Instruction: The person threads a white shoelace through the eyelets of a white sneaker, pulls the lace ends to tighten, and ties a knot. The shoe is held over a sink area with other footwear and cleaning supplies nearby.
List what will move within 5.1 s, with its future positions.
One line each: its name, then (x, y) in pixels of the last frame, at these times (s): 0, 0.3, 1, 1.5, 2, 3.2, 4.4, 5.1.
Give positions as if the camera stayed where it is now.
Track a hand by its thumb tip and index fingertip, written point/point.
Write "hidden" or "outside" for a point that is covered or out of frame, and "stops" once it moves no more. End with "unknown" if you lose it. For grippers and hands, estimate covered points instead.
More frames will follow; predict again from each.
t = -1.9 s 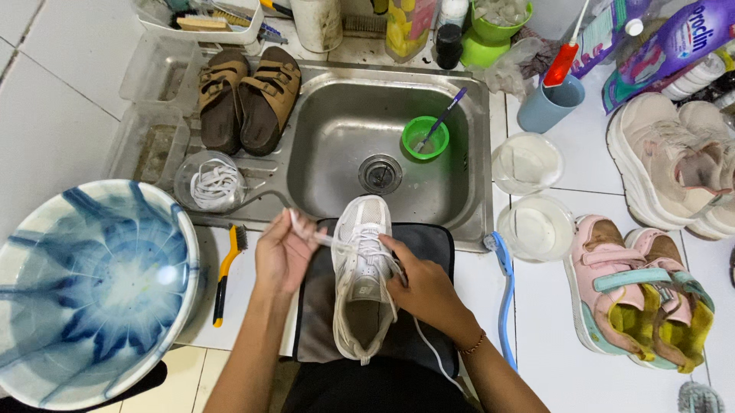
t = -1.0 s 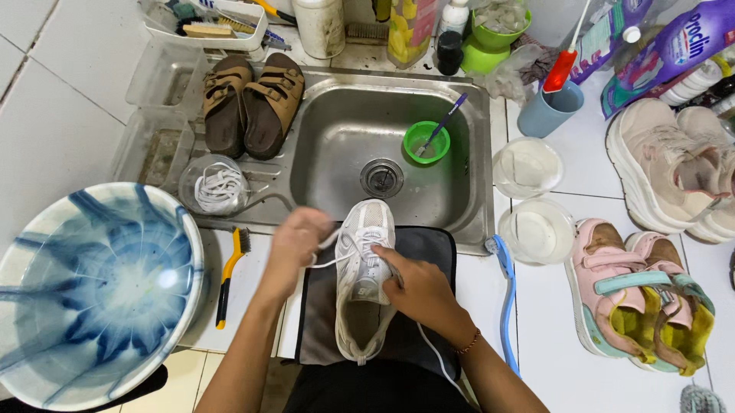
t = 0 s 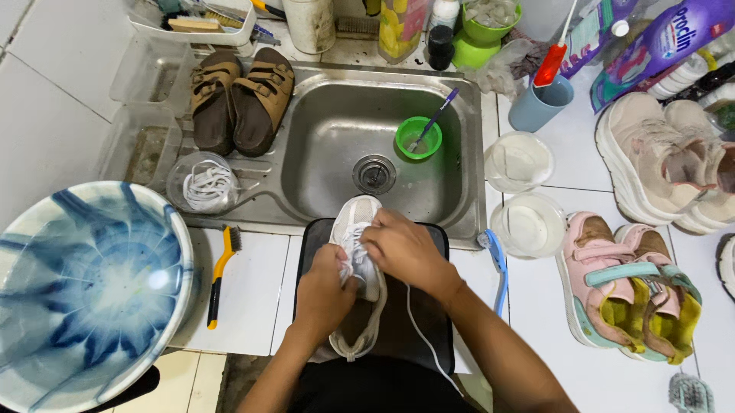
white shoelace: (358, 248) (347, 247) (369, 249) (395, 241) (384, 249) (337, 244) (378, 236) (353, 249)
left hand: (352, 279)/(343, 260) (341, 275)/(337, 262) (336, 279)/(335, 264) (334, 280)/(336, 260) (330, 258)/(338, 244) (334, 256)/(336, 267) (331, 264)/(334, 270) (329, 261)/(330, 271)
right hand: (367, 243)/(368, 246) (361, 253)/(368, 254) (394, 240)/(401, 244) (562, 208)/(541, 230) (458, 302)/(418, 287) (344, 251)/(350, 244) (447, 187)/(451, 195) (366, 259)/(385, 271)

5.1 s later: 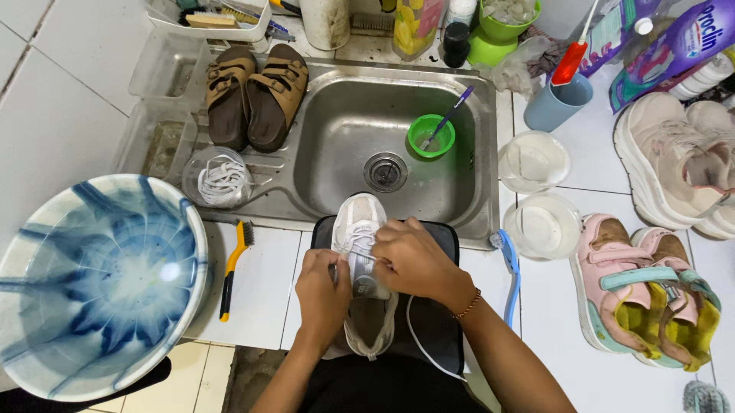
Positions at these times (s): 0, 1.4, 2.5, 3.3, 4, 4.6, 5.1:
white sneaker: (366, 276) (375, 271) (383, 281) (403, 290) (414, 281) (404, 277) (402, 278)
white shoelace: (364, 247) (383, 240) (391, 249) (404, 247) (411, 245) (400, 242) (399, 246)
left hand: (340, 259)/(340, 269) (364, 258)/(363, 247) (381, 256)/(379, 242) (398, 267)/(398, 256) (376, 275)/(379, 247) (362, 252)/(367, 246) (379, 263)/(362, 269)
right hand: (377, 258)/(396, 270) (389, 287)/(404, 289) (389, 273)/(408, 298) (418, 277)/(435, 312) (428, 271)/(449, 309) (445, 274)/(460, 306) (428, 276)/(443, 302)

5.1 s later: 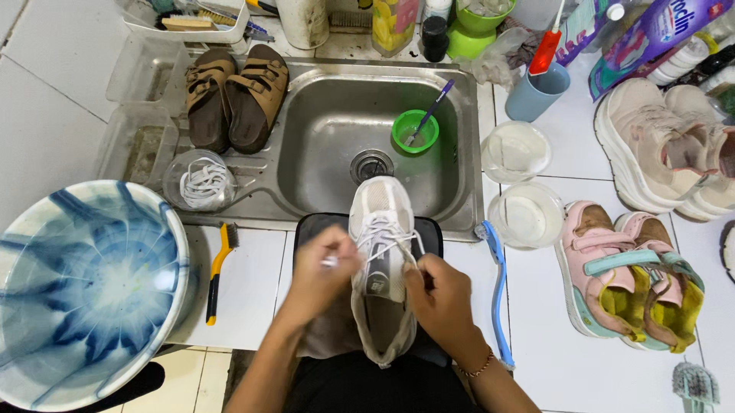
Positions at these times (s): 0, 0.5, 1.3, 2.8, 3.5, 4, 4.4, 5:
white sneaker: (382, 271) (382, 271) (384, 271) (383, 272) (382, 272) (380, 272) (379, 273) (361, 282)
white shoelace: (379, 239) (390, 236) (394, 235) (368, 249) (371, 251) (382, 238) (380, 252) (380, 257)
left hand: (359, 257)/(342, 264) (390, 246)/(389, 242) (387, 246)/(389, 245) (374, 270)/(359, 277) (358, 280)/(362, 287) (347, 294)/(362, 296) (347, 286)/(360, 295) (342, 279)/(336, 290)
right hand: (408, 268)/(425, 293) (407, 234)/(405, 228) (395, 260)/(408, 230) (378, 232)/(379, 236) (374, 230)/(355, 236) (386, 191)/(381, 190) (366, 231)/(363, 234) (372, 223)/(337, 223)

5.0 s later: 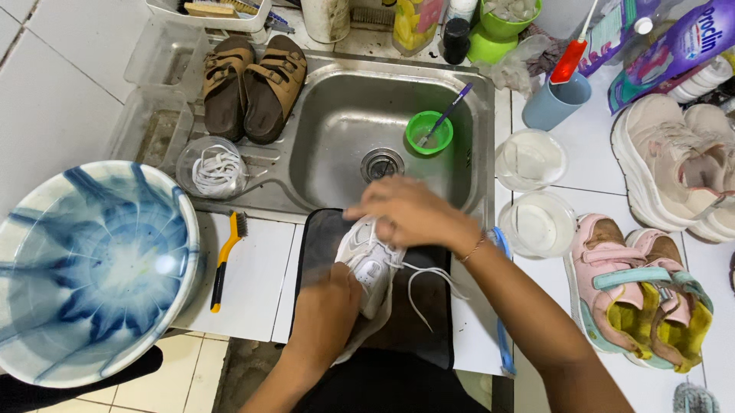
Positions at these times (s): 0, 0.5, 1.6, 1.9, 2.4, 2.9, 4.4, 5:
white shoelace: (388, 255) (380, 253) (372, 233) (357, 235) (346, 225) (344, 228) (342, 226) (338, 221)
left hand: (349, 275)/(342, 286) (337, 274)/(321, 284) (354, 238)/(347, 219) (315, 213)/(322, 213) (335, 226)/(335, 227) (338, 229)/(327, 215) (320, 222)/(320, 226) (307, 217)/(312, 216)
right hand: (382, 221)/(347, 219) (361, 233)/(369, 234) (376, 176)/(368, 165) (375, 223)/(369, 232) (361, 246)/(368, 246) (359, 241)/(363, 241) (354, 237)/(353, 233) (358, 232)/(355, 229)

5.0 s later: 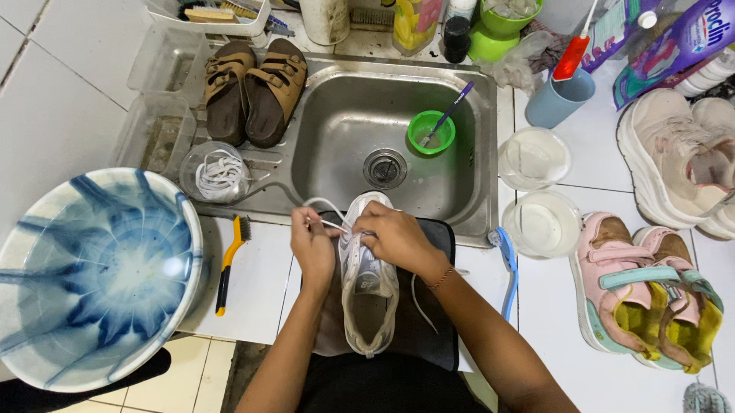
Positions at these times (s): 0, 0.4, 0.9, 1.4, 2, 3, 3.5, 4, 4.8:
white shoelace: (342, 226) (385, 268) (377, 245) (381, 244) (385, 251) (385, 247) (389, 242) (386, 234) (404, 221)
left hand: (312, 222)/(316, 221) (349, 342)/(355, 317) (371, 229)/(380, 219) (384, 257)/(368, 262) (385, 269)/(378, 264) (382, 269)/(375, 267) (381, 269)/(376, 268) (379, 268)/(375, 268) (380, 262)/(375, 264)
right hand: (362, 237)/(359, 233) (411, 342)/(384, 351) (388, 241)/(392, 238) (383, 238)/(388, 237) (381, 244)/(392, 238) (383, 232)/(396, 232) (394, 209)/(407, 212) (387, 224)/(398, 228) (474, 153)/(461, 160)

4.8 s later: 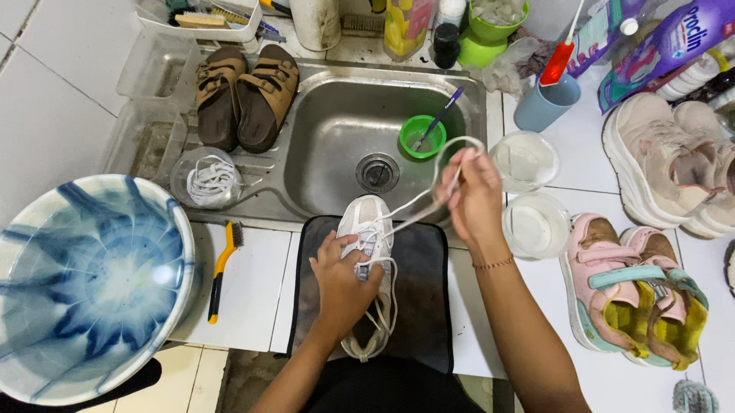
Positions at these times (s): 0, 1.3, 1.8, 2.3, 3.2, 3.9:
white shoelace: (396, 224) (385, 241) (402, 289) (397, 293) (388, 307) (391, 286)
left hand: (373, 264)/(368, 267) (368, 248)/(367, 238) (367, 288)/(377, 282) (367, 255)/(355, 242) (328, 255)/(334, 237) (342, 258)/(340, 254)
right hand: (464, 156)/(452, 162) (413, 237)/(421, 237) (440, 398)/(441, 370) (367, 234)/(368, 230) (358, 230)/(368, 236) (357, 238)/(353, 242)

